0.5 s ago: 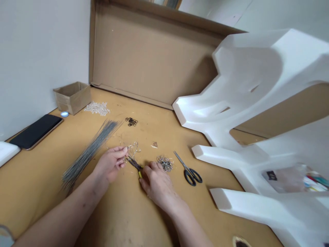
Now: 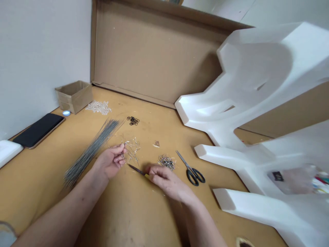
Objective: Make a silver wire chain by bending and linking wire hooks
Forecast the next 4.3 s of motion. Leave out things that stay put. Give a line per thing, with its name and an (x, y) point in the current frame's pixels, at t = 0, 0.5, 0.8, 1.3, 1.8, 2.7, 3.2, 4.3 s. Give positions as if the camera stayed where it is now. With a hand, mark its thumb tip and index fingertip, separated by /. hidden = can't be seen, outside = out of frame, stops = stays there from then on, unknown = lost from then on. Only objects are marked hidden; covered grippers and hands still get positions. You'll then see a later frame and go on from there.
yellow-handled needle-nose pliers: (144, 174) (146, 165) (143, 166) (143, 164) (144, 164) (144, 165) stops
left hand: (124, 145)/(124, 146) (126, 144)/(125, 146) (130, 144)/(126, 147) stops
right hand: (149, 176)/(157, 183) (153, 173)/(155, 174) (141, 172)/(144, 168) (141, 171)/(145, 168) (142, 170)/(146, 167) (143, 172)/(145, 169) (144, 172)/(145, 170) (143, 172)/(144, 173)

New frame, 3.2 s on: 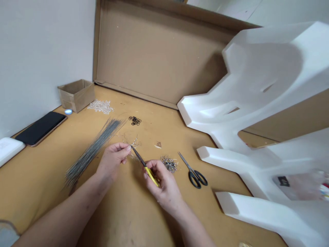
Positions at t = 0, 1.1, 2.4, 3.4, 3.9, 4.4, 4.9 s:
yellow-handled needle-nose pliers: (145, 167) (145, 168) (143, 171) (140, 175) (142, 172) (147, 168) (147, 164)
right hand: (146, 173)/(147, 171) (145, 173)/(146, 174) (142, 177)/(143, 178) (146, 184)/(138, 181) (146, 181)/(140, 180) (144, 178)/(143, 165) (154, 170)/(145, 159)

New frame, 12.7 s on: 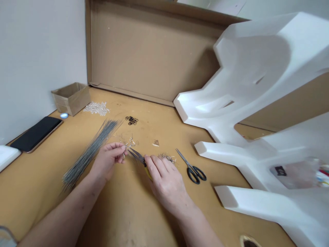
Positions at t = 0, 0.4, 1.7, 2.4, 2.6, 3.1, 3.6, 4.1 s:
silver wire hook chain: (129, 145) (128, 148) (128, 151) stops

